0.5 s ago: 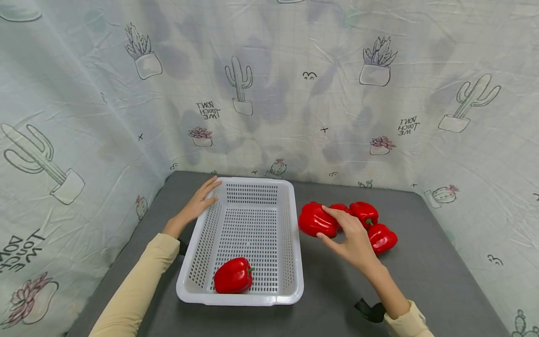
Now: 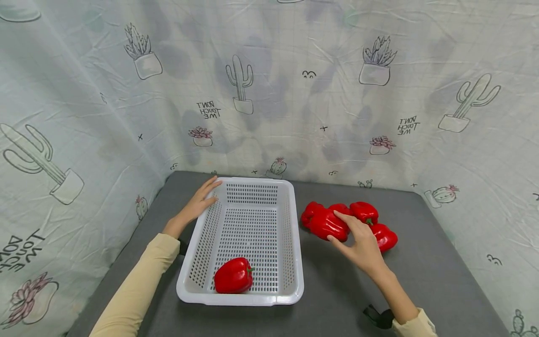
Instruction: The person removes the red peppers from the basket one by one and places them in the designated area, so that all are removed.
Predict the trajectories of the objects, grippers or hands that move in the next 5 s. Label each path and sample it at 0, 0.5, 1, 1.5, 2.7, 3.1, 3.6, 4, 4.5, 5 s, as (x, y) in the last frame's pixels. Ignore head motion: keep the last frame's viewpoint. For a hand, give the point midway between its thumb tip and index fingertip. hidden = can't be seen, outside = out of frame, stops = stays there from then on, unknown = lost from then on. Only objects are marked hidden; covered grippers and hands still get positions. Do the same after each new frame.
red bell pepper: (328, 225) (340, 233) (346, 237) stops
right hand: (330, 228) (341, 236) (346, 240) (349, 240) (341, 230) (330, 224) (309, 219) (293, 219) (270, 220) (248, 229)

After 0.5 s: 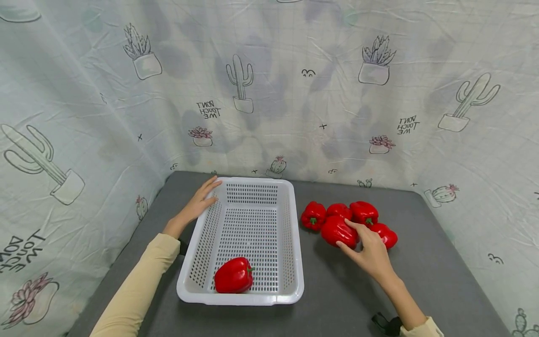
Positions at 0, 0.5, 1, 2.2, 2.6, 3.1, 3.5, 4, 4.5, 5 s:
right hand: (340, 235) (346, 240) (349, 239) (341, 229) (330, 224) (309, 219) (293, 218) (269, 220) (248, 229) (231, 241)

